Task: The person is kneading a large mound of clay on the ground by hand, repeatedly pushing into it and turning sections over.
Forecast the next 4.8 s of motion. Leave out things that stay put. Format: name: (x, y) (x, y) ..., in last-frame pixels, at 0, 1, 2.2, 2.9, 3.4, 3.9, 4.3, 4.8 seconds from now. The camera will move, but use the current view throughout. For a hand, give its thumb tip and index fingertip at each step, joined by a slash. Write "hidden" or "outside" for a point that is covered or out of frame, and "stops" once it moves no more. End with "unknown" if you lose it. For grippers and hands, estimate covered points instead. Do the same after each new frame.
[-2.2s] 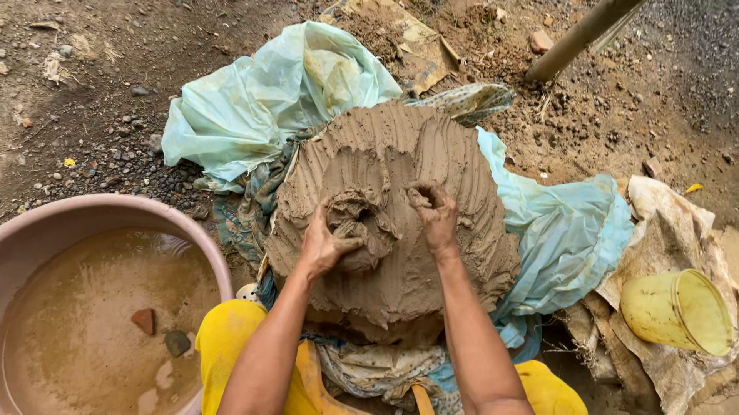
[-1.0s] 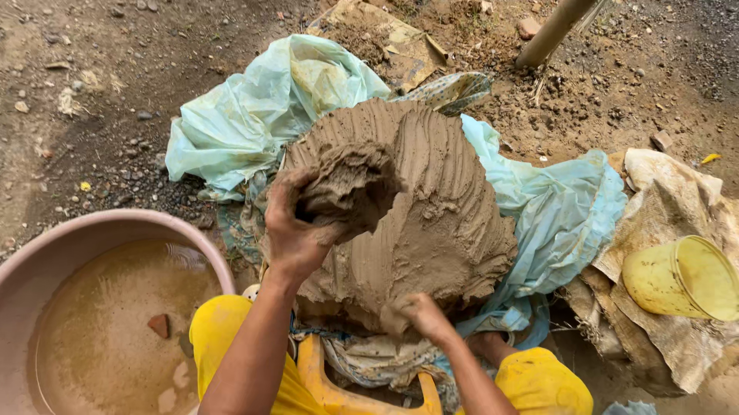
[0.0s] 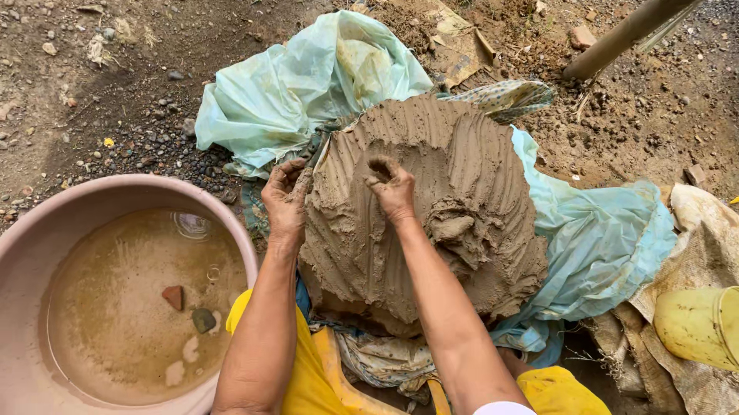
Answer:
lump of brown clay: (461, 232) (461, 232) (455, 226) (449, 276) (455, 230) (447, 275) (453, 246) (463, 271)
left hand: (309, 178)/(301, 162) (325, 185)/(318, 172) (430, 212)/(437, 191) (407, 265)/(445, 235) (429, 200)/(439, 197) (418, 279)/(441, 233) (434, 226)/(446, 217) (448, 283)/(450, 214)
right hand: (363, 171)/(370, 161) (551, 325)/(692, 286) (473, 232)/(472, 212) (446, 297)/(468, 249) (470, 235)/(481, 210) (450, 292)/(465, 250) (474, 257)/(474, 225) (457, 299)/(489, 254)

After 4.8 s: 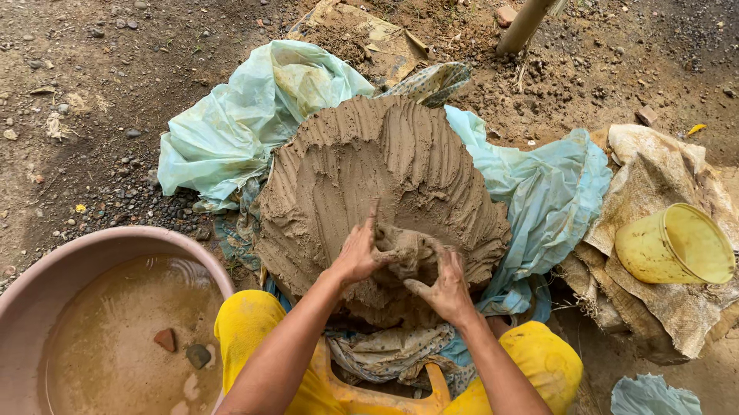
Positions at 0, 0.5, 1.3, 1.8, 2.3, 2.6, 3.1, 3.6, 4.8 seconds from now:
lump of brown clay: (405, 251) (406, 240) (399, 233) (386, 248) (389, 237) (402, 219) (402, 246) (403, 215) (406, 232)
left hand: (400, 267)/(387, 204) (388, 227)/(396, 210) (406, 257)/(358, 214) (369, 251)/(352, 229) (427, 247)/(448, 213) (407, 211)/(392, 187) (376, 249)/(386, 222) (363, 214)/(378, 196) (397, 264)/(386, 211)
right hand: (415, 280)/(432, 232) (418, 256)/(426, 218) (436, 232)/(435, 203) (417, 261)/(423, 232) (398, 288)/(410, 263) (446, 239)/(452, 234) (407, 276)/(420, 228) (434, 225)/(430, 198) (410, 261)/(431, 213)

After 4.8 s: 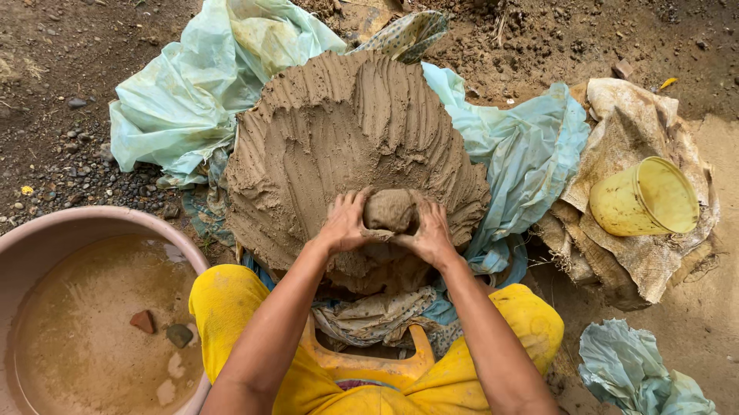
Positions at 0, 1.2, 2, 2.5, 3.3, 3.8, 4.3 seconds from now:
left hand: (381, 243)/(368, 189) (390, 248)/(375, 194) (361, 195)/(368, 187) (373, 193)/(371, 187) (363, 194)/(368, 187) (367, 195)/(367, 187) (373, 194)/(367, 188)
right hand: (395, 240)/(415, 190) (411, 241)/(423, 202) (393, 246)/(399, 226) (379, 261)/(380, 231) (398, 255)/(401, 235) (392, 253)/(399, 241) (388, 304)/(391, 299)

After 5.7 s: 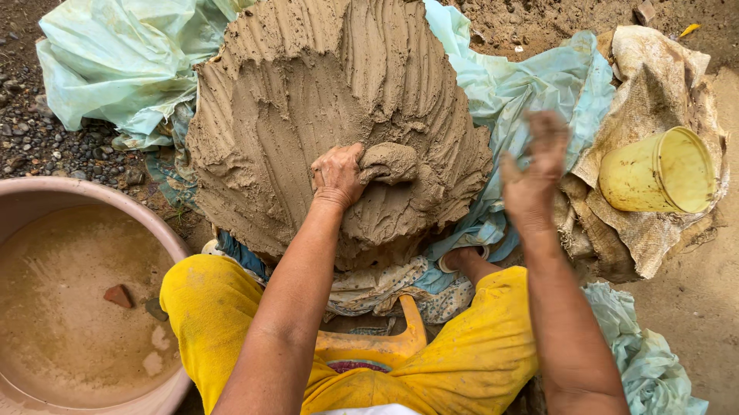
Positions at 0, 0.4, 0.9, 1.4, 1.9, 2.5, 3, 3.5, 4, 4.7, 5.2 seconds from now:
lump of brown clay: (388, 175) (387, 176) (389, 173) (391, 184) (386, 181) (384, 201) (394, 197) (385, 192) (381, 194) (384, 216) (387, 182)
left hand: (359, 167)/(359, 156) (364, 162)/(357, 154) (357, 163)/(360, 152) (366, 220)/(365, 177) (349, 186)/(350, 171) (352, 226)/(356, 186) (431, 214)/(482, 178) (423, 127)/(390, 83) (359, 212)/(353, 171) (381, 250)/(347, 187) (357, 171)/(371, 153)
right hand: (505, 154)/(532, 108) (410, 175)/(429, 150) (398, 208)/(433, 164) (419, 186)/(438, 160) (405, 194)/(450, 168) (383, 214)/(410, 177) (443, 221)/(444, 202) (399, 189)/(420, 153) (392, 213)/(417, 178) (392, 245)/(428, 196) (406, 204)/(425, 161)

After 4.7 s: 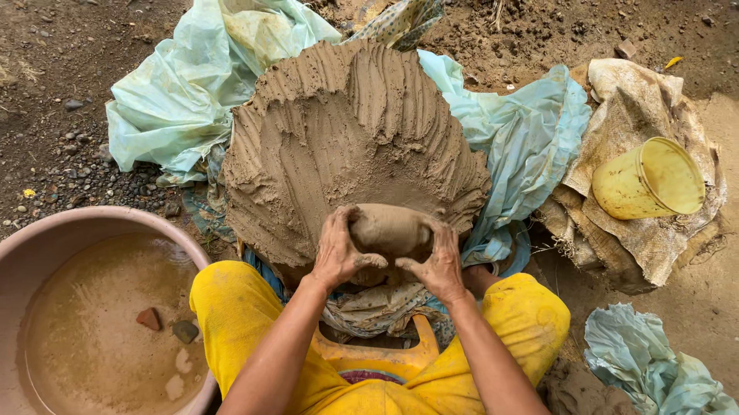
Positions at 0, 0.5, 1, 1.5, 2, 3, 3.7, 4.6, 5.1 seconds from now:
lump of brown clay: (388, 231) (390, 202) (397, 194) (397, 181) (397, 183) (397, 182) (394, 182) (392, 224) (394, 202)
left hand: (386, 260)/(354, 205) (363, 195)/(375, 178) (371, 193)/(375, 176) (357, 177)/(372, 156) (364, 172)/(377, 153) (376, 170)/(375, 157) (361, 173)/(372, 166) (389, 254)/(371, 200) (370, 189)/(374, 178)
right hand: (397, 259)/(426, 211) (410, 225)/(424, 185) (420, 197)/(425, 174) (372, 254)/(369, 230) (360, 241)/(375, 214) (359, 242)/(365, 206) (439, 237)/(479, 217) (402, 249)/(420, 203) (417, 208)/(419, 181)

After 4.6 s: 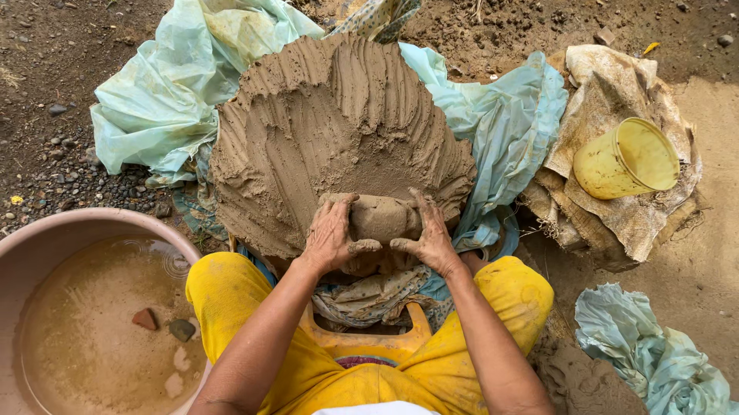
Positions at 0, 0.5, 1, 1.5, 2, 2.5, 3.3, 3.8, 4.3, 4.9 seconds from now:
lump of brown clay: (380, 220) (382, 199) (384, 189) (382, 210) (385, 196) (399, 189) (387, 192) (379, 196) (381, 193) (382, 224)
left hand: (378, 250)/(358, 198) (359, 187)/(361, 177) (368, 194)/(365, 173) (360, 211)/(364, 182) (357, 186)/(364, 181) (360, 174)/(368, 171) (421, 259)/(422, 210) (386, 175)/(352, 137) (359, 202)/(354, 162) (379, 261)/(353, 199)
right hand: (392, 245)/(407, 199) (406, 204)/(407, 177) (406, 201)/(410, 174) (400, 231)/(404, 199) (405, 194)/(441, 161) (425, 201)/(441, 183) (429, 264)/(425, 245) (385, 208)/(404, 164) (406, 206)/(417, 172) (387, 254)/(416, 207)

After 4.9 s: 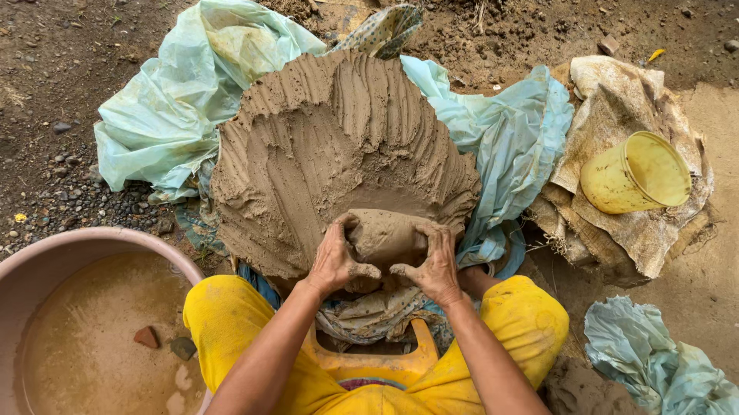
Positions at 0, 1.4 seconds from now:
left hand: (383, 275)/(356, 210) (384, 262)/(371, 206)

